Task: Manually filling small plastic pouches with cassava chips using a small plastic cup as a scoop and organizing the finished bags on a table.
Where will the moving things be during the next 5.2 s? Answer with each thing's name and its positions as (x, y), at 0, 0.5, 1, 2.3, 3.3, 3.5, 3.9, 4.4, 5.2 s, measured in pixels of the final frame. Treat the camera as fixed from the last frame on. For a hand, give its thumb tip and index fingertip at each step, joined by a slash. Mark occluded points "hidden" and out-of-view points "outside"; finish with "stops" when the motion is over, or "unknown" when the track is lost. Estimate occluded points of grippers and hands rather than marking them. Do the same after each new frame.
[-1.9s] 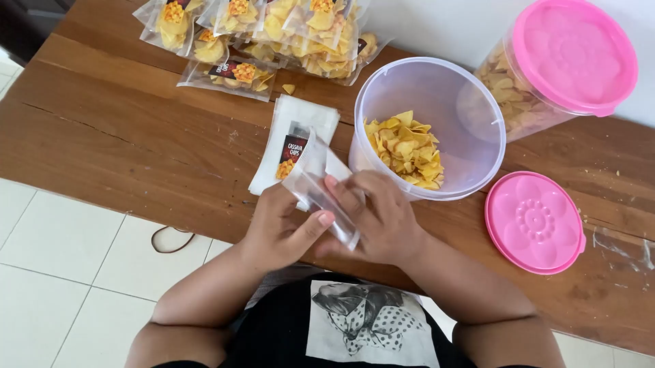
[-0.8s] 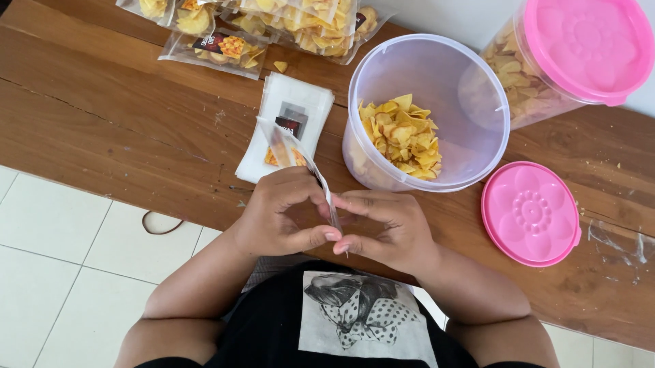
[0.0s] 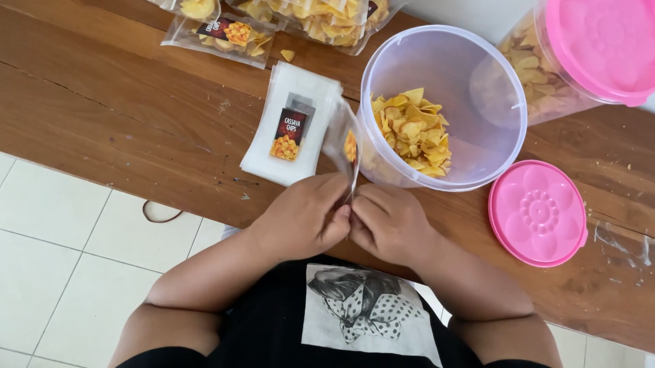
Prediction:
clear cassava chips pouch: (346, 151) (342, 178) (345, 202) (386, 235) (369, 194) (371, 195) (366, 204) (363, 192) (344, 184)
left hand: (345, 204)/(350, 199) (329, 198)/(309, 210) (350, 227)/(359, 164) (404, 285)/(433, 182) (334, 231)/(417, 181) (332, 235)/(418, 183) (337, 245)/(411, 192) (350, 236)/(399, 194) (339, 208)/(399, 156)
right hand: (349, 212)/(353, 217) (367, 206)/(376, 221) (390, 223)/(394, 217) (417, 345)/(396, 248) (426, 186)/(408, 140) (417, 174)/(404, 140) (420, 165)/(402, 135) (435, 133)/(429, 72) (428, 109)/(438, 87)

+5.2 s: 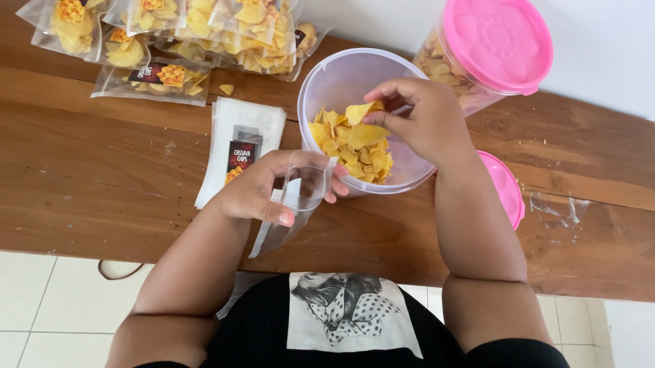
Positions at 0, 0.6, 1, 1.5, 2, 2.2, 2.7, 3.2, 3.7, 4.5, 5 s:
clear cassava chips pouch: (294, 204) (286, 211) (290, 213) (289, 206) (290, 200) (290, 201) (288, 198) (279, 202) (282, 215) (276, 219) (287, 223)
handful of yellow cassava chips: (362, 114) (356, 121) (329, 182) (281, 224) (283, 220) (283, 222) (281, 218) (274, 225) (268, 240) hidden hidden
handful of yellow cassava chips: hidden hidden hidden hidden hidden hidden (359, 169) (382, 129) (361, 110) (324, 157) (314, 171)
left hand: (292, 229)/(341, 169) (291, 229)/(336, 186) (301, 230)/(347, 192) (301, 209)/(332, 168) (287, 211)/(334, 156) (287, 210)/(335, 159) (278, 211)/(331, 157) (263, 221)/(327, 164) (288, 217)/(338, 185) (291, 210)/(334, 183) (304, 231)/(340, 197)
right hand: (362, 122)/(367, 102) (375, 121)/(372, 105) (335, 160)/(342, 150) (357, 173)/(347, 142) (351, 180)/(352, 170) (358, 189)/(351, 175) (371, 187)/(351, 172) (375, 144)/(366, 133) (344, 133)/(339, 108) (305, 179)/(299, 165) (304, 198)/(303, 164)

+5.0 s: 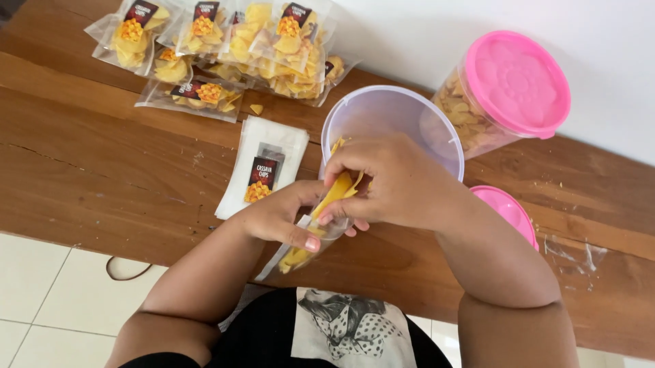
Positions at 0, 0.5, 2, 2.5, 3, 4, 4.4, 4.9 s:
clear cassava chips pouch: (305, 241) (317, 232) (327, 215) (328, 217) (312, 230) (308, 236) (317, 234) (322, 237)
handful of yellow cassava chips: (336, 194) (325, 222) hidden hidden hidden hidden hidden hidden
left hand: (321, 250)/(356, 221) (315, 251)/(361, 222) (322, 245)/(369, 204) (321, 246)/(365, 203) (309, 239)/(362, 211) (315, 240)/(363, 217) (313, 246)/(375, 219) (310, 252)/(374, 228)
right hand: (323, 219)/(326, 186) (334, 203)/(328, 208) (372, 221)/(371, 216) (376, 207)/(361, 206) (390, 207)/(374, 199) (368, 177)/(357, 182) (377, 219)/(348, 201) (380, 228)/(375, 216)

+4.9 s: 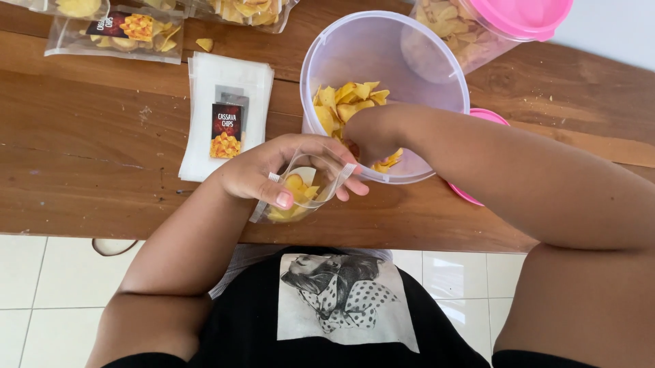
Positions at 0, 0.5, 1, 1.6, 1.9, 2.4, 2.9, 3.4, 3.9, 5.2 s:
clear cassava chips pouch: (301, 189) (279, 178) (277, 195) (266, 173) (261, 212) (251, 210) (147, 281) (21, 286) (16, 104) hidden
handful of yellow cassava chips: hidden (359, 103) (321, 140) hidden hidden hidden hidden hidden hidden hidden
left hand: (289, 208)/(360, 171) (273, 173)/(341, 124) (296, 181)/(351, 156) (295, 198)/(328, 144) (263, 175)/(330, 148) (281, 175)/(274, 163) (188, 211)/(183, 211) (53, 286)/(167, 207) (110, 172)/(71, 137) outside
right hand: (367, 170)/(361, 158) (374, 102)/(362, 102) (321, 146)/(309, 140) (323, 173)/(288, 106) (306, 184)/(305, 161) (296, 172)/(293, 157) (189, 205)/(207, 198) (131, 189)/(192, 163) (126, 189)/(146, 177) (221, 171)/(225, 155)

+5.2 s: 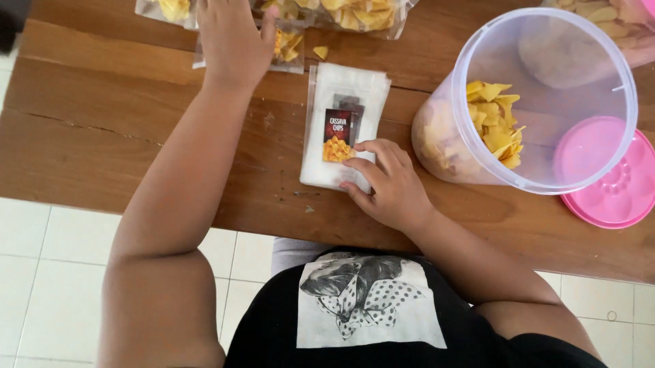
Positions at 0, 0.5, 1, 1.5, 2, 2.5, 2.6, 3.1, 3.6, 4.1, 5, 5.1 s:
clear cassava chips pouch: (343, 129) (357, 162) (399, 177) (381, 155) (361, 148) (350, 153) (350, 154) (385, 143) (365, 165) (397, 181) (476, 224) (468, 231)
left hand: (272, 4)/outside (318, 128)/(324, 128) (430, 223)/(405, 206) (459, 227)/(434, 211) (397, 187)/(392, 202) (429, 190)/(405, 194) (423, 194)/(403, 196) (450, 230)/(417, 185) (429, 184)/(422, 139) (458, 234)/(460, 177) (492, 261)/(492, 192) (457, 235)/(499, 193)
right hand: (343, 179)/(349, 164) (370, 179)/(386, 155) (418, 224)/(413, 204) (420, 225)/(424, 183) (405, 205)/(402, 177) (416, 186)/(416, 189) (416, 187)/(414, 192) (428, 187)/(441, 205) (434, 201)/(422, 189) (442, 231)/(444, 219) (520, 243)/(504, 255) (494, 248)/(467, 232)

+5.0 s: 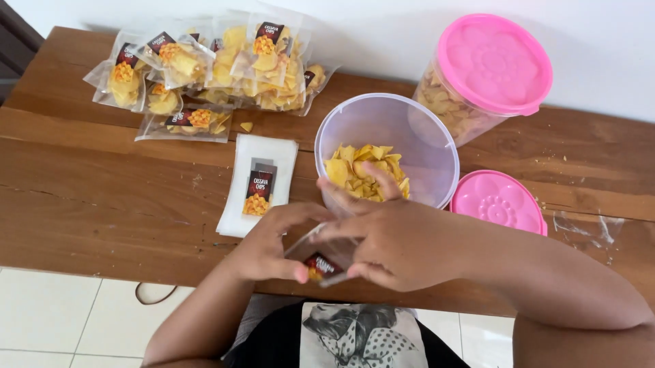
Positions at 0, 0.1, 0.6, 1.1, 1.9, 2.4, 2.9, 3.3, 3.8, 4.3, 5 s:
clear cassava chips pouch: (322, 256) (316, 262) (300, 228) (338, 236) (319, 221) (319, 237) (313, 242) (320, 249) (310, 252) (322, 229) (328, 226)
handful of yellow cassava chips: hidden hidden hidden hidden hidden (368, 157) (368, 144) (334, 194) (317, 209) (320, 233) (327, 233)
left hand: (308, 279)/(339, 229) (277, 259)/(352, 231) (247, 243)/(343, 216) (334, 278)/(369, 220) (314, 258)/(350, 198) (305, 252)/(350, 204) (306, 244)/(353, 205) (317, 246)/(358, 217) (311, 256)/(352, 221) (338, 251)/(347, 206) (341, 253)/(351, 219)
right hand: (356, 270)/(354, 283) (339, 276)/(315, 263) (364, 186)/(361, 179) (371, 207)/(347, 155) (373, 170)/(368, 155) (379, 171)/(379, 160) (373, 166)/(370, 153) (330, 205)/(326, 191) (323, 222)/(325, 213) (373, 196)/(352, 170) (370, 214)/(334, 198)

